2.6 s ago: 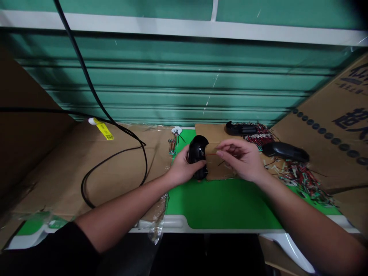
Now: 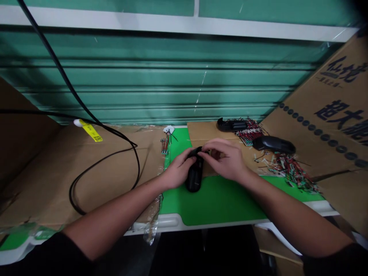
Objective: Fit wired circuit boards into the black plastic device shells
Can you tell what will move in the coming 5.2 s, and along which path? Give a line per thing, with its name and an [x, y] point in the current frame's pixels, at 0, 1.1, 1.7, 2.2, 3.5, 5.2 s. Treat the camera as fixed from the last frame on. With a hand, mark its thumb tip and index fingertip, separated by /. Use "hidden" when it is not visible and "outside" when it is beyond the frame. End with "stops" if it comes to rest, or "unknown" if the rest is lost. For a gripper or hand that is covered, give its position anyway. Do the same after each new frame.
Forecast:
left hand: [198, 157]/[202, 153] [197, 157]/[200, 152] [198, 157]/[201, 152] [198, 154]/[198, 149] [199, 153]/[196, 145] unknown
right hand: [201, 153]/[201, 152] [204, 156]/[198, 152] [202, 157]/[197, 154] [200, 160]/[197, 156] [201, 159]/[195, 152] [211, 147]/[210, 142]

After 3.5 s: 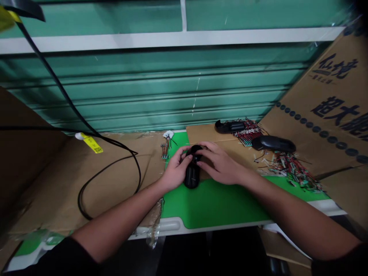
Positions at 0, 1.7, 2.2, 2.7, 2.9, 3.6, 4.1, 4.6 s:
black plastic device shell: [229, 126] [229, 126] [231, 126] [219, 130] [208, 141] [207, 141] [205, 145] [197, 160]
small circuit board with red and black wires: [163, 150] [163, 150] [163, 150] [163, 150] [163, 150] [164, 148] [173, 143] [180, 148]
small circuit board with red and black wires: [167, 147] [167, 147] [167, 147] [167, 147] [167, 147] [169, 144] [179, 136] [178, 142]
right hand: [200, 162]/[194, 156] [210, 149]/[209, 145] [216, 144]/[215, 134] [211, 145]/[207, 138] [206, 156]/[199, 151] [213, 148]/[207, 135] [202, 158]/[203, 142] [191, 182]/[197, 158]

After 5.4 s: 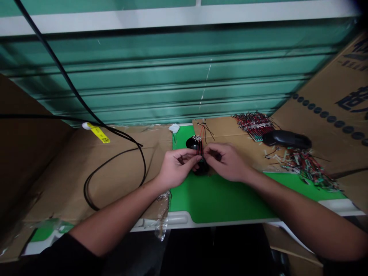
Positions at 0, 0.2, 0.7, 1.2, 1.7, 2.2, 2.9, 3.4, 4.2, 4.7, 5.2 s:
small circuit board with red and black wires: [198, 148] [198, 149] [198, 149] [198, 150] [198, 151] [197, 152] [199, 149] [193, 146] [189, 148] [183, 143] [188, 142]
small circuit board with red and black wires: [204, 138] [204, 139] [203, 139] [203, 139] [203, 140] [201, 141] [203, 140] [202, 140] [197, 143] [197, 150] [218, 138]
left hand: [206, 158]/[201, 156] [207, 158]/[200, 157] [207, 159]/[201, 157] [206, 159]/[201, 157] [204, 160]/[202, 158] [206, 160]/[201, 158] [207, 161]/[201, 156] [202, 156]/[196, 153] [192, 155]/[192, 153] [191, 147]/[188, 144] [196, 151]/[192, 147]
right hand: [205, 156]/[207, 161] [205, 158]/[208, 163] [204, 160]/[207, 164] [204, 160]/[207, 165] [205, 161]/[207, 166] [206, 160]/[207, 166] [208, 158]/[210, 163] [208, 159]/[212, 164] [204, 155]/[207, 154] [207, 156]/[207, 159] [221, 144]/[223, 146]

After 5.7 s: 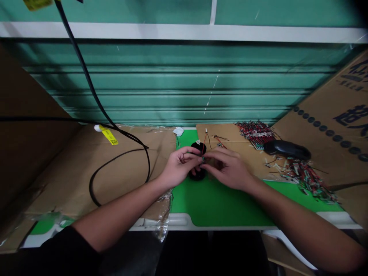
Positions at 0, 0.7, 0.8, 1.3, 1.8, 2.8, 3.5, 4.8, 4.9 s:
small circuit board with red and black wires: [204, 154] [204, 158] [203, 159] [213, 150] [202, 163] [207, 155] [203, 155] stops
left hand: [205, 158]/[201, 154] [203, 153]/[200, 154] [204, 154]/[202, 155] [201, 152]/[197, 155] [205, 155]/[201, 158] [205, 157]/[205, 157] [204, 156]/[202, 156] [195, 157]/[191, 153] [194, 156]/[192, 152]
right hand: [204, 164]/[202, 158] [205, 168]/[205, 163] [204, 170]/[203, 165] [211, 158]/[212, 154] [205, 175]/[201, 171] [209, 159]/[210, 157] [205, 161]/[207, 160] [203, 161]/[202, 156] [203, 161]/[202, 156]

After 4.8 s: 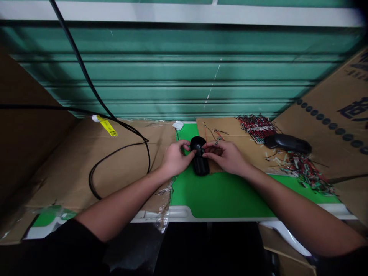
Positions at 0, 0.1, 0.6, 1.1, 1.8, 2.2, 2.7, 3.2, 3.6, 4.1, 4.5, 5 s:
small circuit board with red and black wires: [202, 147] [204, 150] [212, 154] [213, 154] [214, 153] [215, 153] [215, 153] [217, 156] [218, 166] [215, 165] [207, 159] [204, 165]
left hand: [195, 151]/[191, 147] [194, 150]/[191, 146] [204, 151]/[198, 146] [205, 151]/[199, 146] [205, 150]/[197, 145] [205, 151]/[199, 145] [205, 151]/[199, 145] [204, 150]/[198, 143] [204, 152]/[200, 142] [206, 149]/[202, 149] [202, 144]/[196, 149] [203, 150]/[196, 149]
right hand: [203, 155]/[202, 150] [203, 155]/[202, 150] [206, 157]/[206, 153] [208, 158]/[206, 153] [209, 157]/[206, 151] [210, 156]/[207, 151] [211, 158]/[208, 154] [210, 153]/[209, 152] [208, 154]/[209, 155] [205, 156]/[207, 159] [214, 169]/[209, 158] [209, 175]/[202, 163]

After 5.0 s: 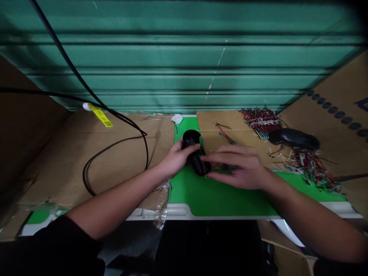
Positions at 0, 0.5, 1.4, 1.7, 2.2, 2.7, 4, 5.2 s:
black plastic device shell: [195, 153] [193, 151] [206, 166] [206, 166] [206, 167] [207, 167] [204, 165] [203, 162]
small circuit board with red and black wires: [204, 163] [201, 159] [211, 148] [210, 148] hidden hidden hidden hidden
left hand: [202, 145]/[196, 144] [200, 143]/[195, 143] [213, 159]/[210, 151] [211, 159]/[208, 151] [207, 157]/[208, 152] [205, 157]/[208, 148] [204, 158]/[211, 145] [205, 153]/[207, 141]
right hand: [209, 173]/[201, 161] [212, 171]/[202, 171] [207, 146]/[211, 143] [203, 150]/[208, 147] [205, 151]/[213, 146] [205, 150]/[213, 147] [208, 159]/[206, 155] [207, 159]/[202, 150]

